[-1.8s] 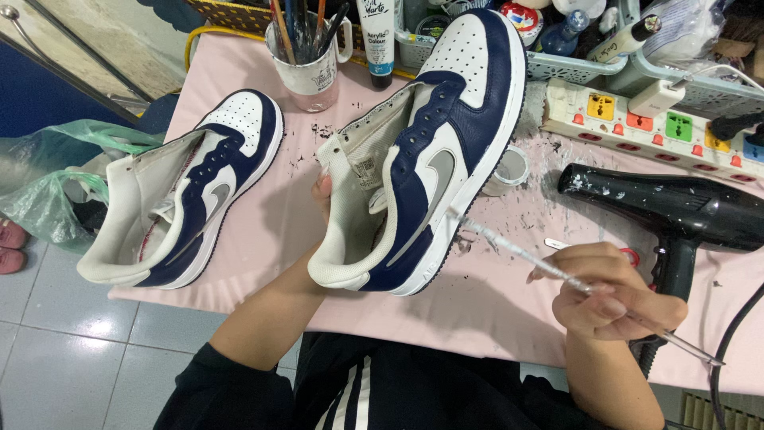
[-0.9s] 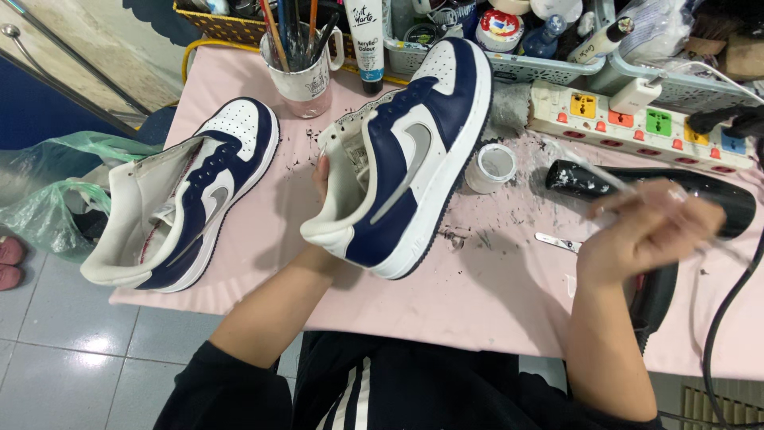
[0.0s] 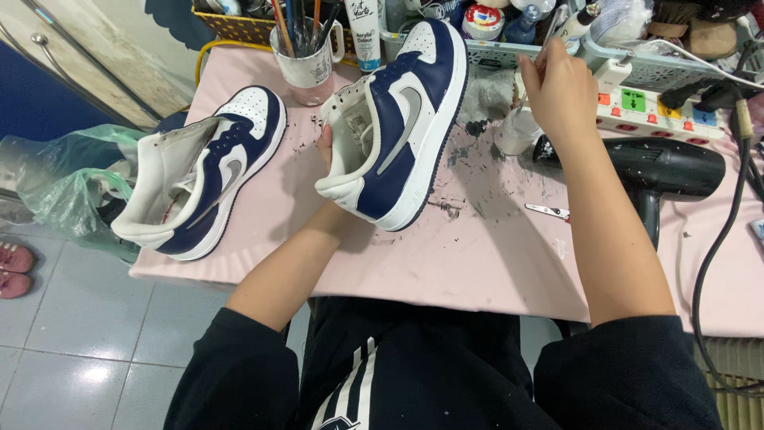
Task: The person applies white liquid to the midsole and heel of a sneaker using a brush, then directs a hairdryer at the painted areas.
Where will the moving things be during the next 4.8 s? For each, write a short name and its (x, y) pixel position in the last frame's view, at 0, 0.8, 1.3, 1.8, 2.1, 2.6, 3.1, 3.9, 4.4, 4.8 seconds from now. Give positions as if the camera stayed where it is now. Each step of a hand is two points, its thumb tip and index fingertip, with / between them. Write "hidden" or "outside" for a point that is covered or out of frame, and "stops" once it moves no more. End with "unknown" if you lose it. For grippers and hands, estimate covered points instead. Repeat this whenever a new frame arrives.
clear-handled paintbrush: (541, 57) (512, 68) stops
black hairdryer: (651, 171) (626, 153) (680, 146) (630, 170) (619, 183) (631, 194) (602, 208) (637, 179) (635, 199) (625, 209)
left hand: (320, 120)/(386, 101) (328, 120)/(398, 102) (335, 122)/(396, 107) stops
right hand: (520, 60)/(543, 69) (610, 175)/(680, 177) (645, 208)/(669, 204) (593, 227)/(609, 205) (583, 228)/(603, 201) (590, 229)/(612, 208) (574, 237)/(608, 200) (599, 213)/(630, 186) (591, 228)/(629, 202) (586, 243)/(616, 212)

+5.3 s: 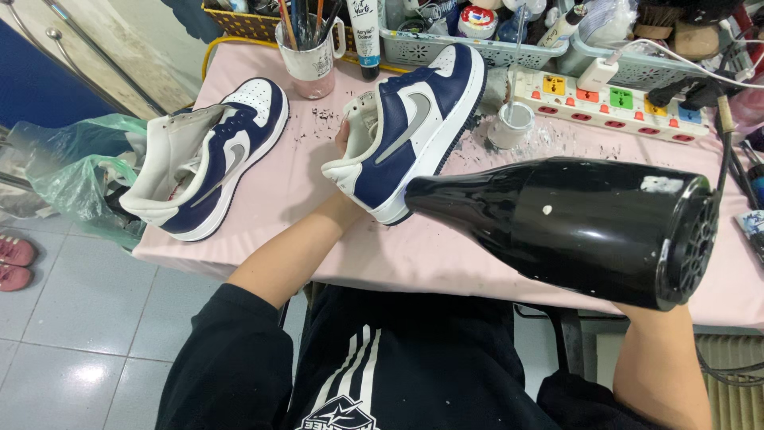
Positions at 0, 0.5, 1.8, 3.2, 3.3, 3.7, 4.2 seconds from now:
navy and white sneaker: (406, 131) (403, 130) (417, 134) (443, 175) (442, 174) (430, 185) (430, 187)
black hairdryer: (591, 229) (633, 184) (679, 152) (659, 175) stops
left hand: (345, 115)/(403, 99) (340, 113)/(402, 99) (344, 116)/(404, 105) (361, 133)/(442, 121) (360, 133)/(442, 120) (349, 148)/(433, 126) (343, 170)/(434, 131)
right hand: (585, 229)/(616, 198) (587, 219)/(617, 199) (638, 214)/(664, 205) (514, 201)/(548, 148) (509, 209)/(547, 152) (496, 235)/(542, 166) (497, 233)/(547, 173)

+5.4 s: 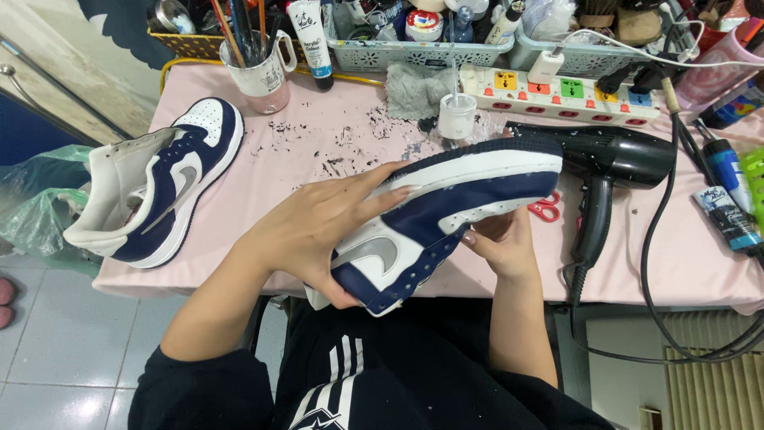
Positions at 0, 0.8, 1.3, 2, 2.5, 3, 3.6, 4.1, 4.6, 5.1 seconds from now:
navy and white sneaker: (424, 221) (454, 212) (479, 232) (492, 228) (464, 165) (437, 174) (359, 108) (358, 74) (383, 63) (386, 22)
left hand: (361, 304)/(401, 184) (375, 184)/(421, 120) (378, 234)/(438, 207) (367, 237)/(453, 209) (316, 237)/(339, 159) (333, 141)/(368, 132) (304, 106)/(289, 42) (288, 30)/(317, 33) (369, 96)/(370, 73) (378, 25)/(378, 12)
right hand: (460, 234)/(482, 179) (506, 189)/(474, 148) (511, 196)/(484, 157) (503, 192)/(478, 156) (506, 174)/(486, 143) (458, 233)/(464, 169) (443, 194)/(429, 147) (389, 186)/(430, 82) (413, 49)/outside (498, 45)/(504, 42)

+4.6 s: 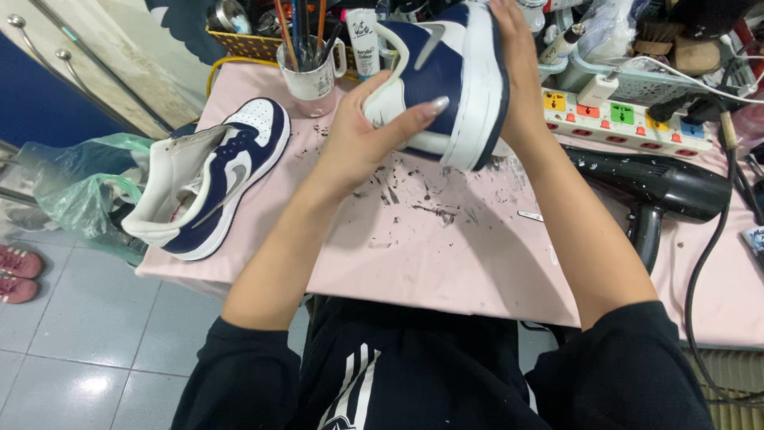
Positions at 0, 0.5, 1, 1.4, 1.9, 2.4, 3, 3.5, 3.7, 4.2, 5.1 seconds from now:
navy and white sneaker: (442, 81) (451, 41) (447, 53) (411, 134) (439, 175) (454, 179) (474, 187) (474, 185) (475, 185) (476, 186) (499, 186)
clear-handled paintbrush: hidden hidden (513, 91) (555, 97) (628, 138) (632, 247) (616, 274) (618, 273) (611, 273) (606, 267) (668, 309)
left hand: (434, 116)/(434, 93) (443, 44)/(443, 31) (422, 72)/(418, 56) (362, 175)/(366, 147) (416, 222)/(431, 180) (435, 219)/(451, 193) (462, 227)/(481, 202) (462, 223)/(483, 199) (464, 223)/(487, 201) (467, 223)/(487, 201) (515, 226)/(518, 197)
right hand: (467, 67)/(496, 7) (550, 68)/(557, 65) (509, 86)/(506, 86) (538, 104)/(547, 109) (614, 138)/(612, 139) (656, 257)/(638, 265) (676, 290)/(677, 271) (663, 284)/(651, 277) (659, 283)/(648, 274) (646, 267)/(645, 268) (728, 341)/(690, 324)

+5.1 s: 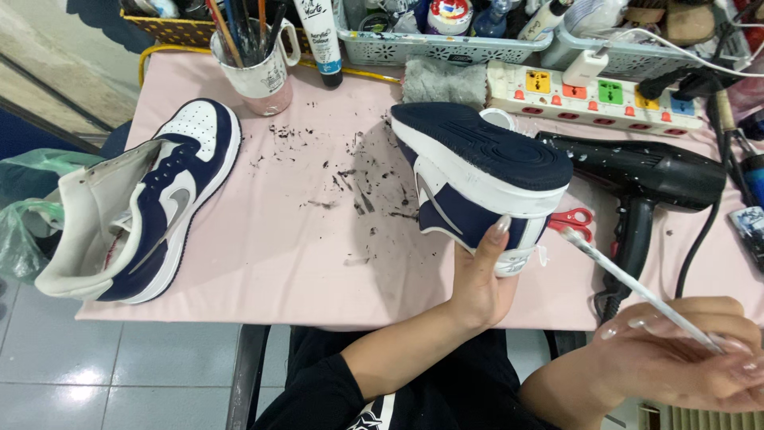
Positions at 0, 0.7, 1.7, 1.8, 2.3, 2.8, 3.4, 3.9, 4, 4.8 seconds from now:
navy and white sneaker: (480, 182) (383, 207) (368, 214) (368, 214) (360, 218) (365, 210) (370, 198) (411, 193) stops
clear-handled paintbrush: (674, 317) (629, 322) (612, 312) (605, 314) (621, 315) (607, 314) (636, 306) (609, 319) (605, 318) (601, 317)
left hand: (501, 230)/(502, 192) (497, 256)/(497, 239) (485, 256)/(485, 237) (486, 255)/(484, 236) (480, 253)/(481, 238) (472, 259)/(471, 241) (450, 263)/(428, 222) (412, 247)/(425, 212) (415, 247)/(431, 216) (413, 247)/(430, 220)
right hand: (750, 360)/(699, 331) (694, 364)/(680, 314) (679, 326)/(665, 312) (673, 336)/(657, 309) (677, 325)/(662, 308) (667, 329)/(639, 308) (710, 327)/(676, 311) (665, 327)/(652, 301) (662, 328)/(651, 309) (643, 317)/(633, 308)

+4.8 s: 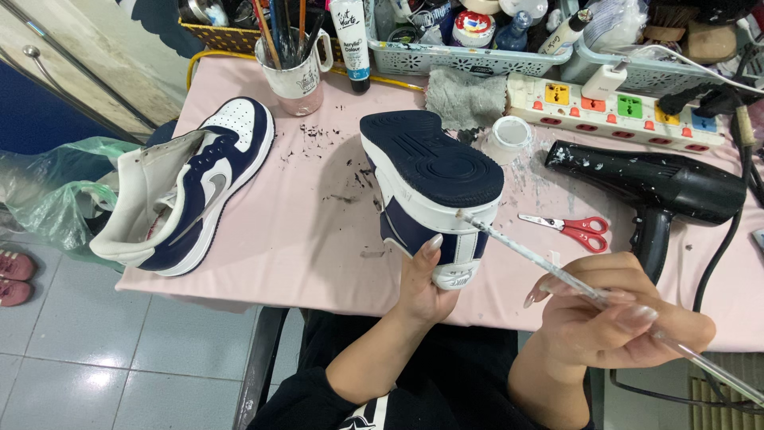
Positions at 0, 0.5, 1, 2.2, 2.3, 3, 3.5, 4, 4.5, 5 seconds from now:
clear-handled paintbrush: (609, 306) (618, 303) (633, 291) (644, 287) (638, 295) (639, 291) (645, 286) (649, 288) (641, 298) (641, 310)
left hand: (432, 243)/(450, 219) (433, 245)/(447, 218) (434, 243)/(450, 216) (437, 250)/(450, 221) (439, 251)/(448, 218) (438, 249)/(453, 213) (434, 252)/(452, 216) (439, 247)/(458, 214) (442, 248)/(458, 212) (459, 252)/(458, 214)
right hand: (648, 304)/(641, 300) (657, 300)/(649, 298) (696, 295)/(662, 291) (706, 283)/(676, 293) (705, 289)/(671, 294) (695, 284)/(669, 294) (703, 283)/(676, 290) (711, 283)/(677, 291) (698, 292)/(675, 296) (704, 313)/(677, 306)

